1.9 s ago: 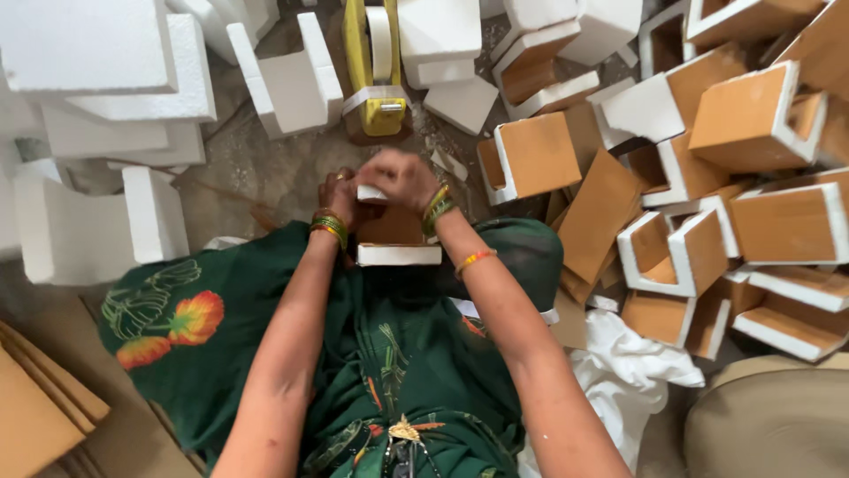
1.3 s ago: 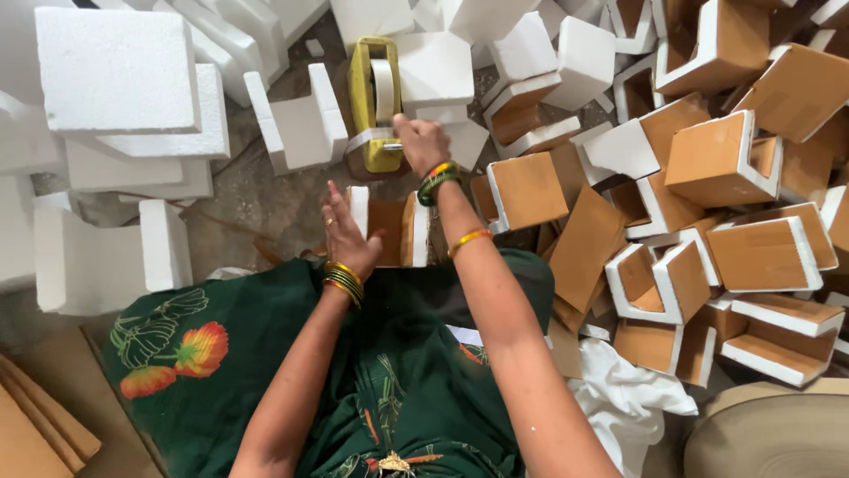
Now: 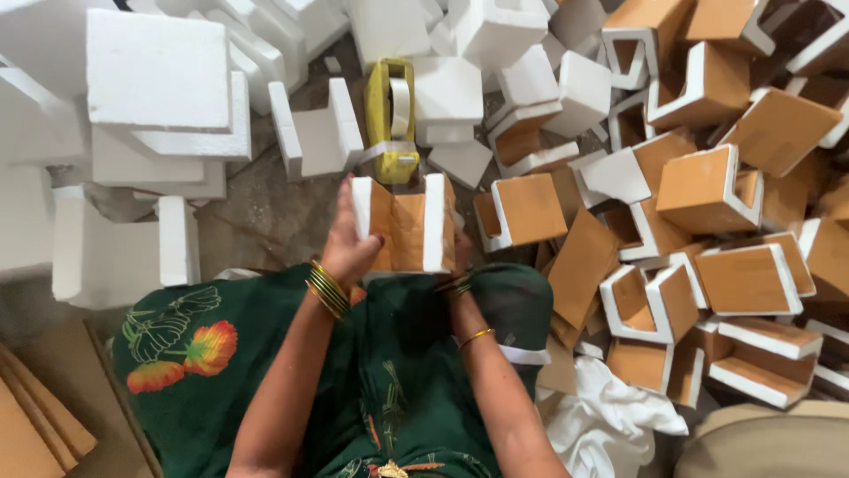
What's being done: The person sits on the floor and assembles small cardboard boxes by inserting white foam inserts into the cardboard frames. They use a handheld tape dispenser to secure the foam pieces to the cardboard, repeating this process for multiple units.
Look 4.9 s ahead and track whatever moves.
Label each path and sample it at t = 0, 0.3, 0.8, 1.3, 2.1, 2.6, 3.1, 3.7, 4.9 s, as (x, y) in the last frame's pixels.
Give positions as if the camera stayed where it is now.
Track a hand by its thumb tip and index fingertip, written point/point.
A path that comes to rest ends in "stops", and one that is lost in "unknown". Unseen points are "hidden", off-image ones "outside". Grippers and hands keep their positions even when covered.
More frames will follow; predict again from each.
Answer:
cardboard-covered U-shaped foam piece: (403, 226) (418, 221) (418, 235) (420, 226) (409, 318) (425, 350) (439, 366) (449, 372) (447, 381)
left hand: (379, 229)/(348, 169) (389, 235)/(367, 176) (390, 265)/(387, 216) (394, 256)/(405, 216) (395, 359)/(415, 358) (408, 408)/(424, 411) (423, 431)/(438, 439) (418, 448)/(438, 450) (430, 447)/(436, 452)
right hand: (447, 223)/(436, 217) (477, 164)/(444, 174) (412, 151)/(403, 163) (409, 140)/(404, 153) (411, 273)/(396, 268) (424, 267)/(418, 267) (430, 268)/(419, 308) (439, 306)/(425, 285) (473, 343)/(461, 333)

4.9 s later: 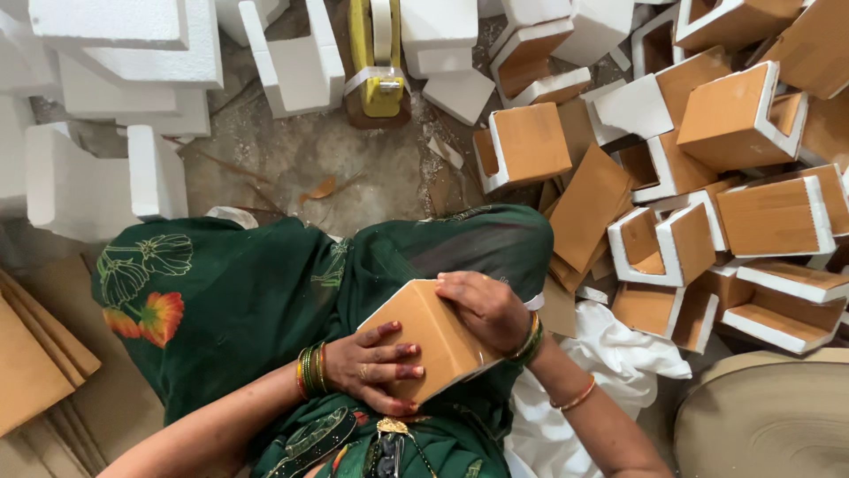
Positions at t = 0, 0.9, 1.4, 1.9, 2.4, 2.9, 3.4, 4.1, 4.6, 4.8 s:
cardboard-covered U-shaped foam piece: (427, 339) (425, 313) outside hidden hidden hidden hidden hidden hidden hidden
cardboard-covered U-shaped foam piece: (523, 147) (523, 147) (523, 147) (537, 149) outside hidden hidden hidden hidden hidden
white U-shaped foam insert: (439, 29) (439, 29) (439, 29) (439, 29) (439, 29) (439, 29) (463, 137) (388, 180) (395, 170) (391, 171)
brown cardboard sheet: (590, 207) (590, 207) (590, 207) (590, 207) (590, 207) (590, 207) (590, 207) (610, 200) (589, 170) (589, 167)
left hand: (409, 403)/(411, 408) (395, 363)/(412, 361) (378, 278)/(347, 238) (382, 264)/(363, 233) (369, 262)/(358, 235) (366, 256)/(358, 231) (368, 250)/(358, 222) (361, 243)/(346, 211) (379, 203)/(374, 180) (377, 201)/(366, 174)
right hand: (455, 301)/(442, 290) (470, 346)/(466, 290) (592, 185)/(596, 168) (520, 170)/(570, 123) (628, 108)/(641, 57) (488, 63)/(508, 31) (485, 151)/(491, 120) (579, 223)/(616, 214) (539, 198)/(594, 190) (550, 193)/(616, 177)

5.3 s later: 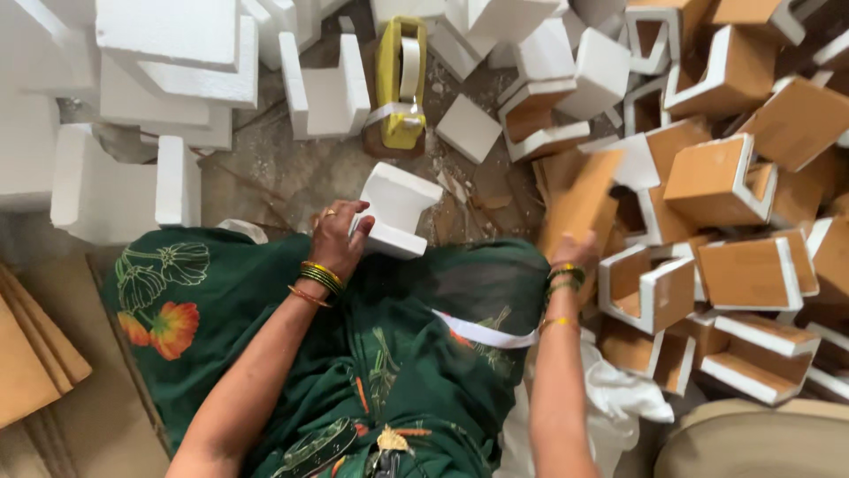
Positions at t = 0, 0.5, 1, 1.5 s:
white U-shaped foam insert: (397, 210) (374, 179) (383, 245) (392, 222)
brown cardboard sheet: (581, 206) (410, 209) (399, 212) (392, 216)
left hand: (369, 220)/(365, 205) (383, 204)/(377, 210) (371, 211)/(362, 209) (370, 204)/(357, 195)
right hand: (567, 228)/(588, 226) (415, 252)/(421, 247) (408, 231)/(409, 229) (400, 214)/(414, 213)

